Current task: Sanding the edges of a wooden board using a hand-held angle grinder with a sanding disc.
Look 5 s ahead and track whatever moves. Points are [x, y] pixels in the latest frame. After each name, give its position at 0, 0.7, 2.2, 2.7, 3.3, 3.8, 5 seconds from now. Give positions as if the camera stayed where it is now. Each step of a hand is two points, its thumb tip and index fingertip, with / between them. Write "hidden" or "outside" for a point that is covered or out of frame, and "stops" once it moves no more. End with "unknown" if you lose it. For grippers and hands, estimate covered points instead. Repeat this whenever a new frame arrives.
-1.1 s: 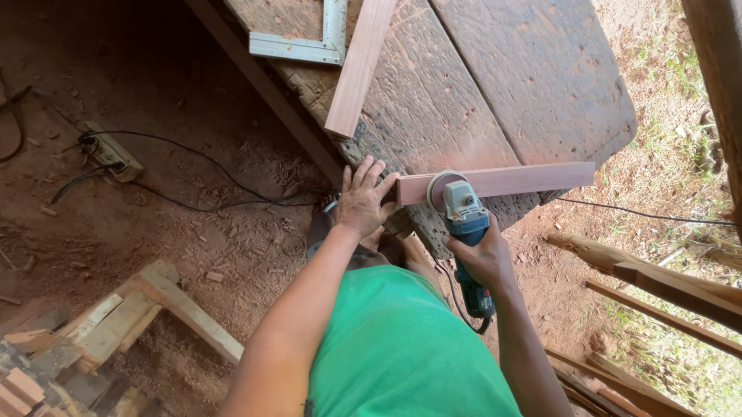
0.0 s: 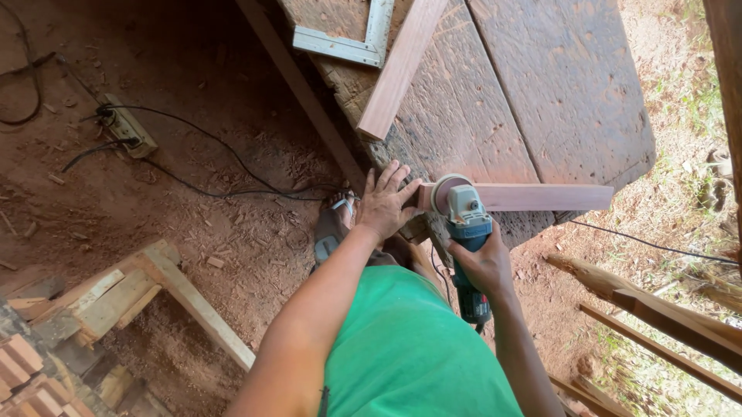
blue angle grinder: [470, 241] [500, 246] [555, 254] [600, 261] [660, 281] [627, 277] [548, 258]
pinkish wooden board: [516, 197] [518, 197] [515, 205] [515, 212] [515, 216] [512, 211] [512, 204]
left hand: [416, 214]/[418, 182] [415, 214]/[419, 184] [411, 216]/[416, 186] [412, 224]/[418, 194] [426, 231]/[422, 191] [419, 226]/[420, 193] [410, 215]/[416, 185]
right hand: [437, 244]/[476, 218] [465, 235]/[497, 226] [526, 243]/[551, 237] [572, 249]/[591, 247] [639, 262]/[653, 268] [601, 264]/[617, 265] [518, 255]/[544, 240]

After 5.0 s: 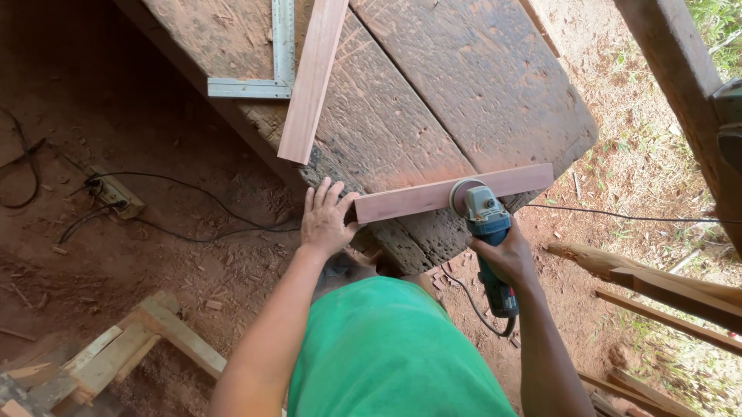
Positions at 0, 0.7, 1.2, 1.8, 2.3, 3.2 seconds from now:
blue angle grinder: [490, 240] [421, 236] [389, 240] [397, 244] [414, 247] [406, 241]
right hand: [456, 243]/[487, 223] [398, 249]/[427, 210] [368, 255]/[397, 212] [373, 260]/[405, 221] [384, 258]/[417, 223] [380, 252]/[413, 215]

